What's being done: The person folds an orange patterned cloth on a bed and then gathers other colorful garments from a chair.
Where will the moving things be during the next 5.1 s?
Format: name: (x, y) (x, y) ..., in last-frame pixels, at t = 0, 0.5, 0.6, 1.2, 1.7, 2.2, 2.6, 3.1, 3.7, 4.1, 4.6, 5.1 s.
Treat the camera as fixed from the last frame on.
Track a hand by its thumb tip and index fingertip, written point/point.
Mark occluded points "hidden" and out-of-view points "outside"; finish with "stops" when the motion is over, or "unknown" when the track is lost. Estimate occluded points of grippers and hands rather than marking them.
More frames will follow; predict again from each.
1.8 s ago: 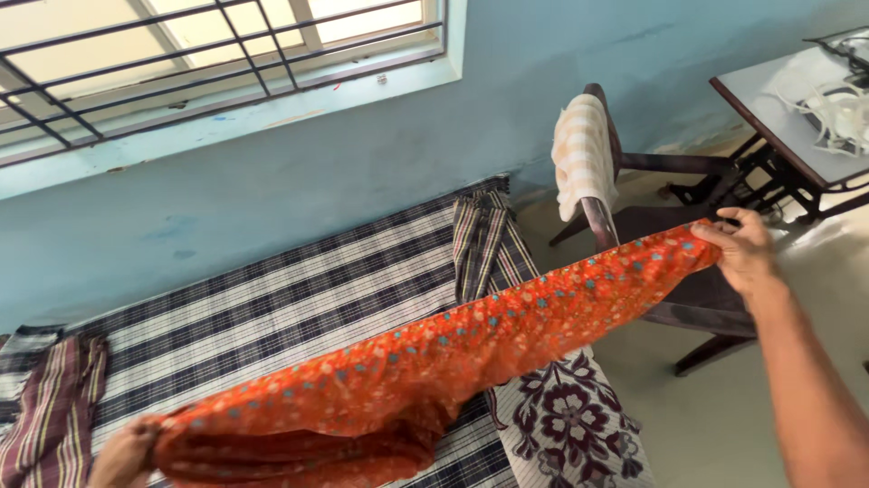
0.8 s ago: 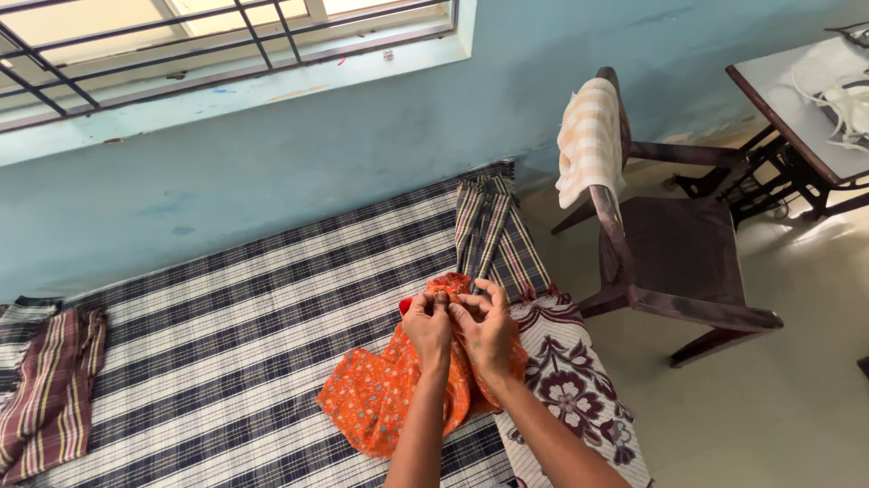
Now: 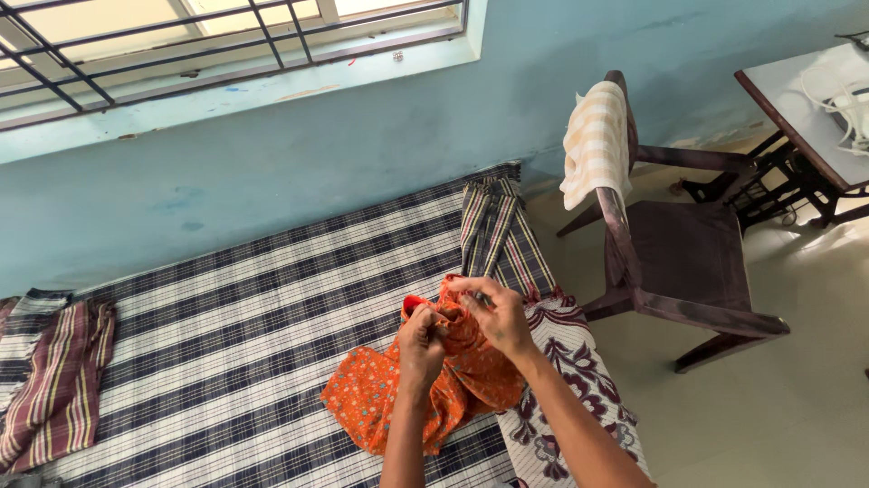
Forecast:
orange floral patterned cloth: (441, 377) (439, 384) (439, 384) (424, 360) (390, 342) (371, 343) (319, 348) (324, 346) (323, 361) (328, 357) (332, 381) (422, 393)
left hand: (438, 329)/(444, 324) (431, 336)/(428, 333) (431, 336)/(432, 333) (342, 320)/(354, 308) (231, 323)/(243, 321) (197, 309)/(214, 313) (54, 330)/(47, 319) (9, 346)/outside (38, 382)/(22, 362) (71, 383)/(67, 359) (26, 442)/(12, 414) (120, 456)/(109, 423)
right hand: (463, 294)/(456, 284) (451, 328)/(428, 311) (451, 329)/(429, 312) (475, 258)/(473, 256) (497, 238)/(494, 235) (494, 249)/(493, 246) (509, 265)/(506, 263) (511, 278)/(512, 277) (505, 290)/(518, 267) (532, 254)/(537, 242) (556, 246)/(560, 235) (709, 183)/(730, 182)

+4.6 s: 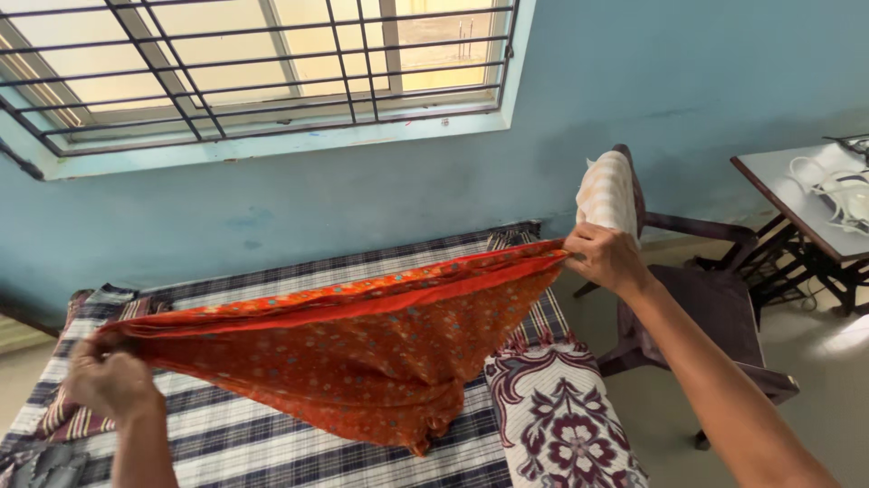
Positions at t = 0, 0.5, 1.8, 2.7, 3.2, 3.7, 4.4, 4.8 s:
orange floral patterned cloth: (364, 346) (440, 352) outside outside hidden outside outside outside
left hand: (115, 360)/(115, 332) (187, 377)/(188, 345) outside outside outside outside unknown
right hand: (562, 258)/(566, 248) (679, 204)/(695, 204) outside outside unknown

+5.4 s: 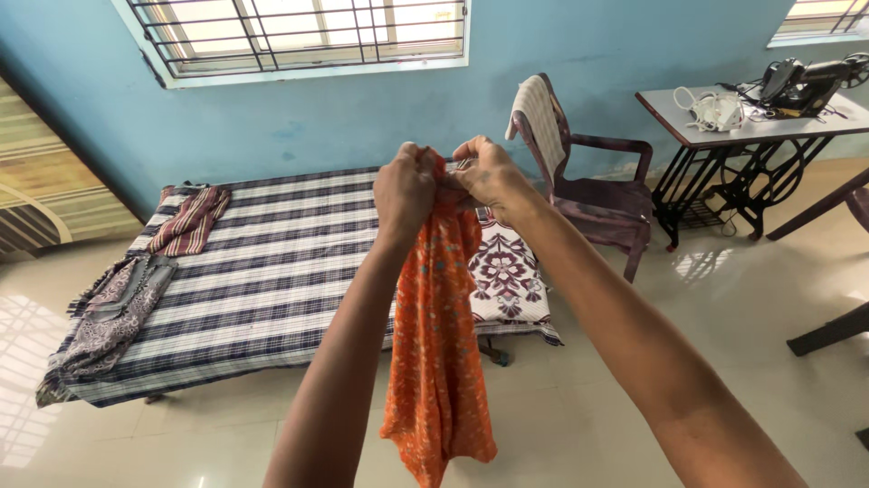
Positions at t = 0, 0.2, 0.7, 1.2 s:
orange floral patterned cloth: (437, 319) (438, 305) (450, 290) (444, 282)
left hand: (427, 146)/(422, 157) (446, 152)/(440, 160) (450, 176)/(433, 174) (432, 148)/(414, 146)
right hand: (452, 171)/(457, 154) (456, 159)/(463, 143) (466, 193)/(460, 137) (475, 242)/(463, 225)

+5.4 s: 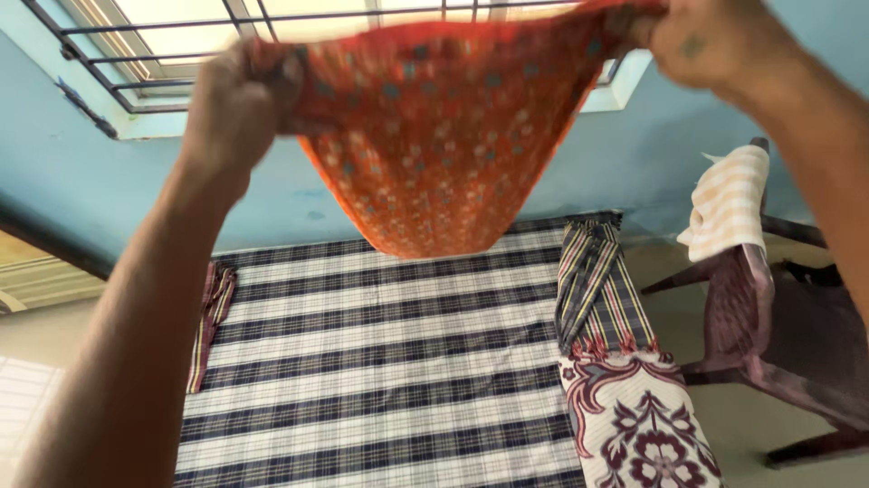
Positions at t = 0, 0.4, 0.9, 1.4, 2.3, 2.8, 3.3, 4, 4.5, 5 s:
orange floral patterned cloth: (437, 136) (448, 315) (468, 383) (467, 378) (454, 366) (467, 361) (465, 349) (461, 349) (464, 345) (467, 342)
left hand: (296, 61)/(306, 67) (349, 359)/(359, 352) (387, 473)/(392, 471) (414, 468)/(410, 472) (404, 466)/(399, 471) (431, 482)/(427, 483) (453, 478)/(449, 476) outside (467, 471)/(473, 462) (455, 437)/(453, 428)

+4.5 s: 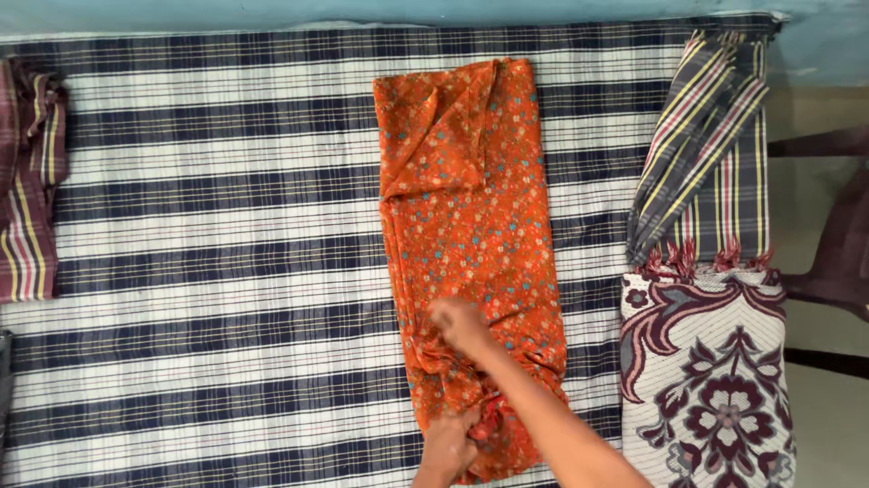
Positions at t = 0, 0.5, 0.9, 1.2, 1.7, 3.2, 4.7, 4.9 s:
orange floral patterned cloth: (472, 258) (476, 250) (473, 247) (466, 249) (463, 247) (450, 206) (445, 230) (443, 233)
left hand: (470, 438)/(477, 425) (452, 372)/(448, 355) (452, 376)/(443, 357) (458, 380)/(447, 369) (430, 340)/(420, 336) (433, 348)/(434, 332) (445, 318)/(415, 285) (442, 320)/(413, 288)
right hand: (437, 316)/(433, 309) (452, 210)/(454, 176) (379, 211)/(375, 198) (461, 384)/(442, 338) (548, 352)/(549, 331) (542, 322)/(520, 300) (483, 288)/(471, 242) (479, 287)/(469, 244)

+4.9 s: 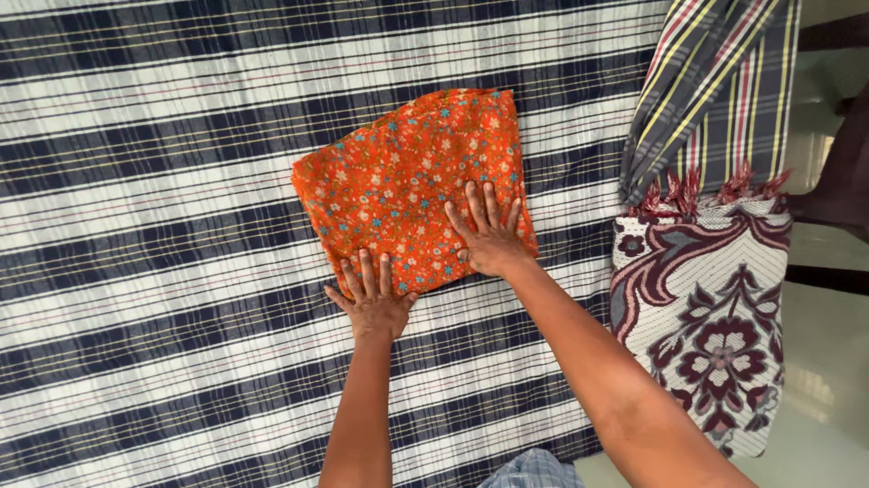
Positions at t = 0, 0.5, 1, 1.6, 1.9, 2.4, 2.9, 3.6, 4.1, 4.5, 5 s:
orange floral patterned cloth: (418, 190) (417, 189) (416, 184) (519, 141) (561, 153) (561, 153) (561, 153) (561, 153) (561, 153) hidden hidden
left hand: (416, 290)/(383, 254) (414, 295)/(382, 246) (381, 221)/(352, 223) (450, 205)/(399, 172) (488, 263)/(466, 212) (628, 432)/(635, 376) outside outside outside outside outside
right hand: (459, 252)/(448, 203) (458, 254)/(455, 197) (472, 190)/(509, 166) (601, 151)/(631, 114) (586, 224)/(647, 162) (685, 402)/(857, 360) outside outside outside outside outside

